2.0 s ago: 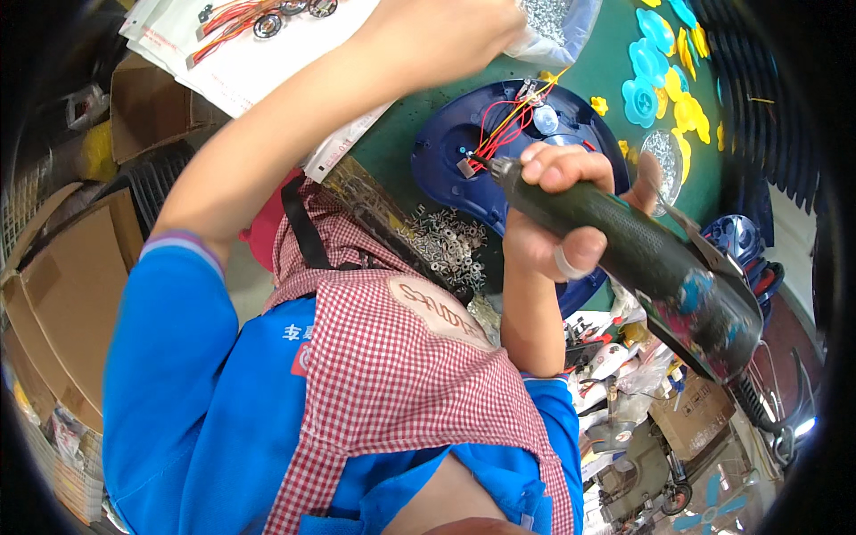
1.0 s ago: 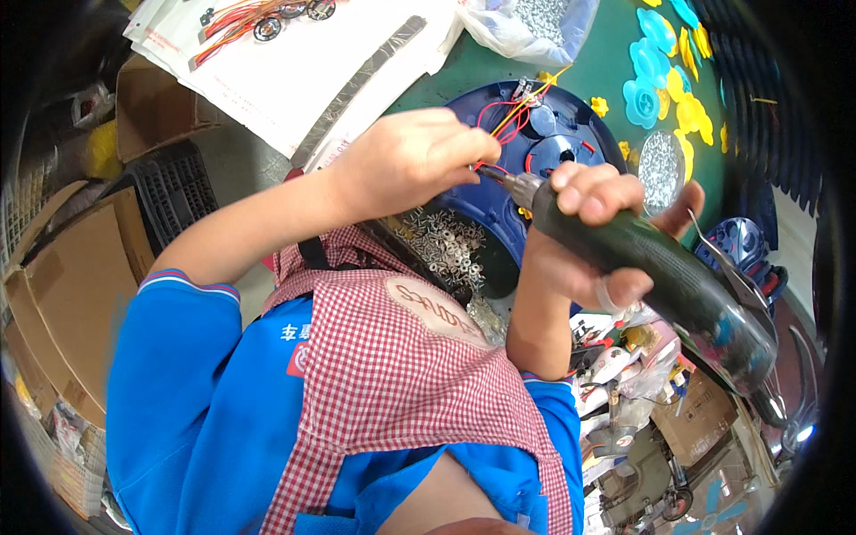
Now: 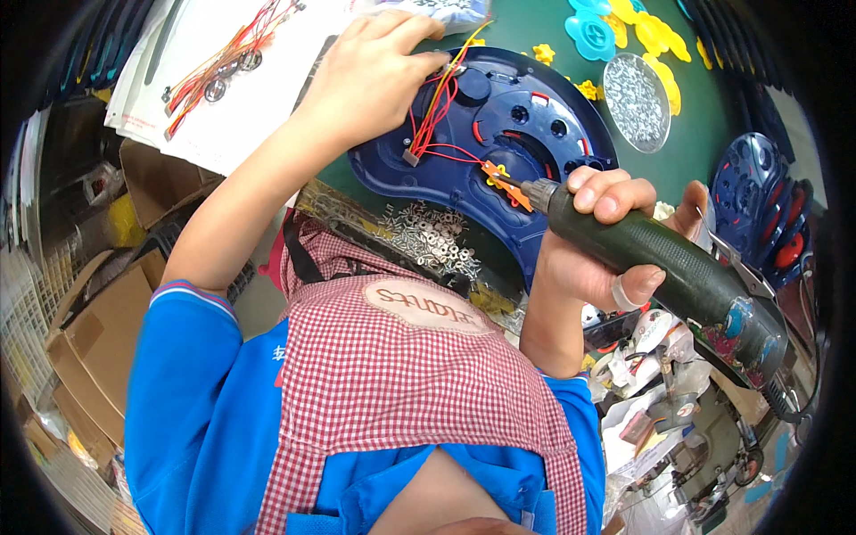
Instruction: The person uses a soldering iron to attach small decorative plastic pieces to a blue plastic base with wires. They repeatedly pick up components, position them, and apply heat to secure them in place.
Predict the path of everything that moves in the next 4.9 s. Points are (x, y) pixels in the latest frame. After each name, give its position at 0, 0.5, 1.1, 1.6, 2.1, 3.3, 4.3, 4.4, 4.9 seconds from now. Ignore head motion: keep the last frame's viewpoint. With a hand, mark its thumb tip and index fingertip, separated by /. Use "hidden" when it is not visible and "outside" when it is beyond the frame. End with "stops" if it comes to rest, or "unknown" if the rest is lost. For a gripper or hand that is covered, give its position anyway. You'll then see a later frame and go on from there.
dark green electric screwdriver: (658, 265) (650, 348) (627, 357) (639, 340) (650, 333) (653, 340) (652, 338) (655, 337) (725, 278)
dark blue curved plastic base: (498, 144) (500, 163) (495, 165) (497, 165) (507, 163) (507, 163) (507, 163) (507, 163) (506, 183)
red and yellow wire harness: (433, 110) (433, 110) (433, 110) (435, 110) (571, 180) (559, 258) (567, 220) (567, 219) (547, 209)
left hand: (430, 82)/(443, 58) (427, 72)/(452, 56) (437, 76)/(466, 63) (421, 73)/(457, 59) (533, 189)/(548, 192) (533, 288)/(539, 283) (582, 185)/(587, 174) (583, 182)/(588, 171) (569, 188)/(584, 158)
right hand: (657, 322)/(701, 178) (635, 354)/(683, 292) (609, 349)/(655, 302) (627, 350)/(673, 289) (630, 329)/(671, 258) (626, 309)/(662, 256) (631, 310)/(656, 251) (633, 310)/(665, 254) (725, 258)/(751, 236)

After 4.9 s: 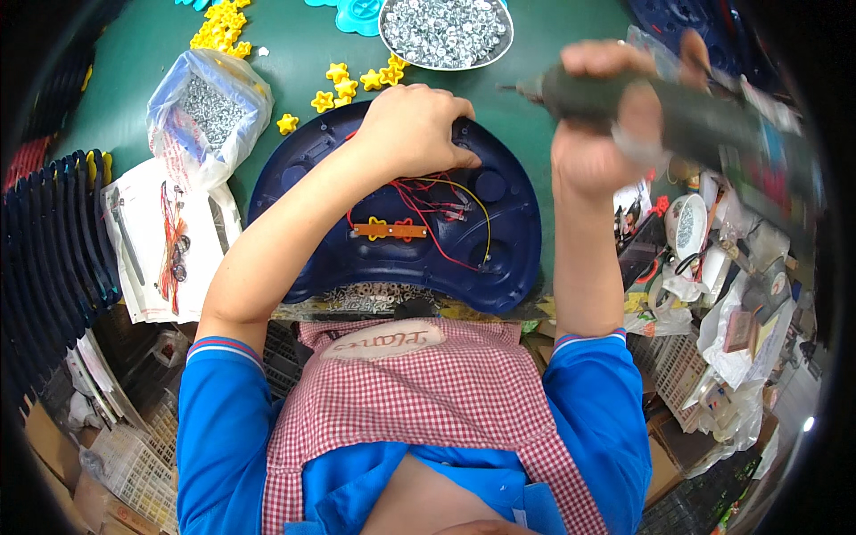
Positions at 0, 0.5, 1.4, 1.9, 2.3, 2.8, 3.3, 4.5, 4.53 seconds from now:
dark green electric screwdriver: (675, 123) (642, 34) (628, 202) (623, 196) (629, 173) (619, 219) (602, 185) (633, 215) (633, 215)
dark blue curved plastic base: (397, 203) (379, 205) stops
red and yellow wire harness: (435, 203) (442, 219) (442, 219) (442, 219) (442, 219) (442, 219) (442, 219) (432, 201) (432, 199)
left hand: (464, 158)/(460, 117) (476, 67)/(469, 52) (449, 171)/(454, 155) (452, 186)/(454, 170) (460, 184)/(452, 168) (459, 192)/(447, 177) (437, 189)/(428, 165) (409, 195)/(422, 174) (410, 194)/(423, 174)
right hand: (638, 100)/(672, 32) (583, 4)/outside (620, 254)/(636, 73) (552, 188)/(602, 87) (601, 199)/(626, 65) (626, 289)/(639, 94) (540, 196)/(580, 58) (464, 213)/(470, 199) (458, 211)/(465, 196)

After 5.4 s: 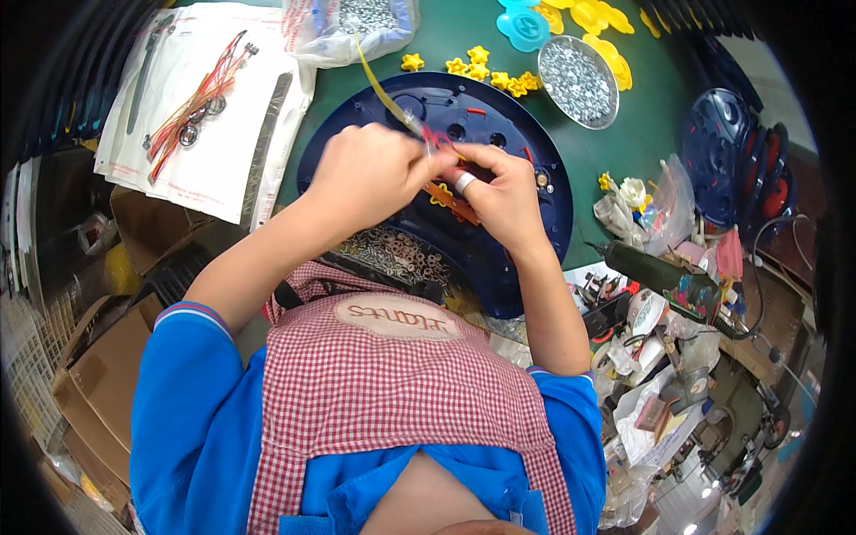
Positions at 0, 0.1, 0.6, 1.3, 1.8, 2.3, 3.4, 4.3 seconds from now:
red and yellow wire harness: (436, 142) (436, 147) (509, 155) (483, 168) (458, 169) (456, 166) (479, 164) (482, 173)
left hand: (448, 163)/(398, 172) (434, 216)/(411, 190) (518, 170)/(508, 169) (471, 144)/(463, 137) (429, 162)/(434, 108) (428, 164)/(436, 113) (453, 146)/(454, 140) (436, 156)/(444, 140)
right hand: (445, 176)/(446, 151) (448, 166)/(441, 145) (498, 148)/(497, 119) (501, 149)/(488, 135) (468, 138)/(465, 129) (469, 139)/(460, 128) (535, 147)/(527, 128) (519, 183)/(517, 162)

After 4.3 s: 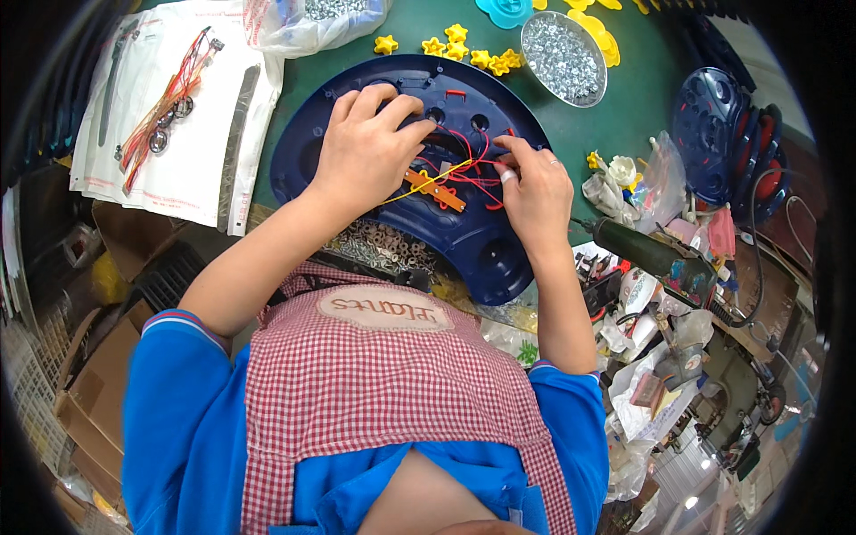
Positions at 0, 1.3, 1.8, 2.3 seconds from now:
dark blue curved plastic base: (428, 166) outside outside outside
small white roll: hidden (651, 343) (635, 317) (640, 346)
right hand: (504, 168)/(502, 147) (632, 317)/(637, 314) (631, 324)/(636, 331) (639, 352)/(633, 344)

